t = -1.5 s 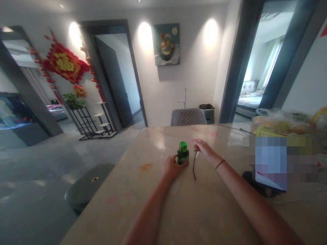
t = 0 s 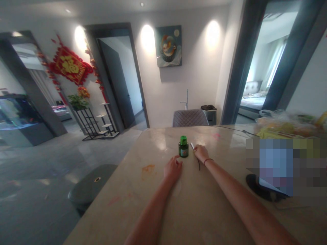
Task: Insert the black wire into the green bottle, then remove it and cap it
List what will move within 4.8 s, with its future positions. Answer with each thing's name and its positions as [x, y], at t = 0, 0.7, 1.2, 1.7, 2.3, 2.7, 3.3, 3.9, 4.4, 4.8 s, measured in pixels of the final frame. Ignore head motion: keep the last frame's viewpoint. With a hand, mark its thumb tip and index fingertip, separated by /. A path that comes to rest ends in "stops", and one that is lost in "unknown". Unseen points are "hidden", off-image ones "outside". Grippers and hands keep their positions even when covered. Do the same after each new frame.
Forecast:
green glass bottle: [183, 151] [183, 151] [183, 151] [183, 151] [180, 159] [181, 159] stops
green bottle cap: [183, 140] [183, 140] [183, 140] [183, 140] [181, 151] [185, 150] [189, 150] stops
left hand: [181, 162]/[180, 157] [178, 159]/[176, 161] [171, 151]/[176, 167] [182, 160]/[181, 164] [188, 162]/[177, 150] [188, 161]/[179, 151] [190, 163]/[182, 151] stops
right hand: [196, 151]/[194, 150] [201, 151]/[202, 154] [203, 146]/[205, 162] [189, 138]/[190, 141] [178, 151]/[179, 148] [183, 152]/[182, 145] [186, 152]/[186, 146] [187, 155]/[184, 141] [186, 156]/[182, 139] [187, 154]/[183, 143]

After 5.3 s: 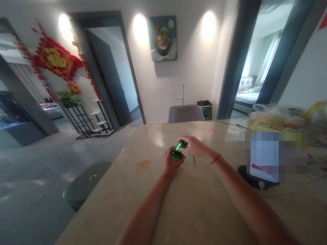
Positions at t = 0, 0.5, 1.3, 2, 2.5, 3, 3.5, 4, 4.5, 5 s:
green bottle cap: [183, 144] [197, 141] [203, 151] stops
thin black wire: [194, 160] [194, 160] [194, 160] [194, 160] [191, 153] [191, 156] [194, 147] [195, 133] [190, 135] [187, 131]
left hand: [183, 158]/[176, 148] [183, 158]/[175, 148] [183, 158]/[173, 147] [181, 157]/[175, 146] [180, 157]/[173, 147] [180, 155]/[172, 149] [176, 153]/[172, 149] stops
right hand: [180, 149]/[177, 143] [198, 145]/[196, 140] [184, 152]/[183, 144] [177, 154]/[181, 146] [190, 149]/[190, 149] [191, 159]/[191, 154] [189, 144]/[187, 146] [194, 128]/[194, 135] [188, 137]/[189, 141] [183, 134]/[181, 137]

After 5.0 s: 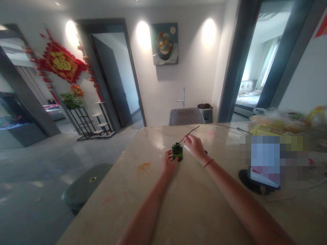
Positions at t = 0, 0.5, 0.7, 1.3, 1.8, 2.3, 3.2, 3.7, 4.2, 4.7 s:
thin black wire: [188, 134] [185, 134] [185, 134] [185, 134] [185, 134] [185, 134] [185, 134] [185, 134] [185, 134] [182, 137]
short white stick: [186, 146] [186, 146] [186, 148] [181, 144] [175, 141] [178, 137] [176, 137] [176, 142] stops
right hand: [184, 136]/[182, 140] [188, 149]/[186, 147] [191, 152]/[189, 153] [185, 137]/[182, 135] [180, 138]/[175, 136] [180, 131]/[175, 127] [177, 133]/[175, 131] [177, 141]/[174, 141] [178, 143]/[177, 145] [181, 133]/[179, 133]

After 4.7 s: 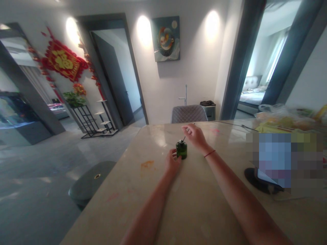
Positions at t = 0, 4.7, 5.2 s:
green glass bottle: [182, 151] [181, 141] [180, 139]
thin black wire: [186, 134] [176, 124] [176, 123]
short white stick: [181, 141] [182, 133] [181, 131]
left hand: [180, 157]/[177, 150] [172, 160]/[176, 155] [172, 159]/[175, 156]
right hand: [184, 130]/[182, 130] [180, 147]/[184, 142] [179, 144]/[184, 141]

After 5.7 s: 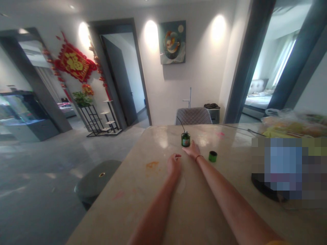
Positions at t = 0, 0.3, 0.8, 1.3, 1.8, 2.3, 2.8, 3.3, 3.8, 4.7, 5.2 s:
green glass bottle: [185, 141] [185, 141] [185, 141] [185, 141] [185, 141] [185, 141] [185, 141] [186, 143] [184, 156] stops
green bottle cap: [213, 157] [213, 157] [213, 157] [213, 157] [213, 157] [213, 157] [189, 126] [187, 132] [185, 145] stops
thin black wire: [182, 124] [182, 124] [182, 124] [183, 124] [198, 140] [204, 158] stops
short white stick: [186, 133] [186, 133] [187, 133] [186, 131] [199, 147] [204, 159] stops
left hand: [178, 160]/[180, 157] [179, 160]/[179, 146] [185, 157]/[181, 165] [187, 159]/[181, 167] [184, 158]/[181, 165] [183, 158]/[180, 165] [184, 158]/[182, 163] [184, 158]/[180, 148] [188, 161]/[181, 154] stops
right hand: [184, 148]/[192, 141] [195, 160]/[193, 145] [188, 135]/[188, 135] [184, 129]/[185, 132] [194, 137]/[197, 140] [209, 157]/[209, 153] [186, 130]/[189, 125] [183, 137]/[186, 133] [183, 151]/[185, 146] [191, 139]/[188, 140] [181, 149]/[184, 142]

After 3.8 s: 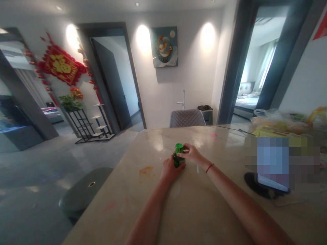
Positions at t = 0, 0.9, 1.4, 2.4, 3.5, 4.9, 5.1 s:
green glass bottle: [179, 160] [180, 159] [179, 160] [182, 154] [182, 154] [176, 158] [176, 159]
green bottle cap: [179, 148] [179, 148] [180, 149] [182, 142] [182, 142] [179, 149] [181, 150]
thin black wire: [198, 161] [198, 161] [198, 161] [198, 161] [198, 153] [201, 149] [201, 149]
left hand: [184, 165]/[176, 158] [184, 164]/[176, 157] [184, 164]/[176, 157] [178, 164]/[177, 163] [174, 154]/[169, 150] [184, 160]/[176, 155] [184, 160]/[175, 154]
right hand: [178, 155]/[179, 150] [185, 142]/[182, 143] [176, 153]/[178, 145] [194, 163]/[195, 158] [200, 141]/[197, 149] [173, 152]/[177, 150] [175, 152]/[176, 150]

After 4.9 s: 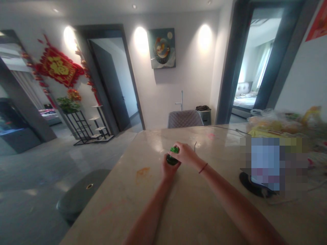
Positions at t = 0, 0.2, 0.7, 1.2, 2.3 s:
right hand: [169, 153]/[173, 151] [171, 153]/[172, 151] [175, 154]/[169, 151] [176, 156]/[174, 138] [176, 156]/[176, 149]

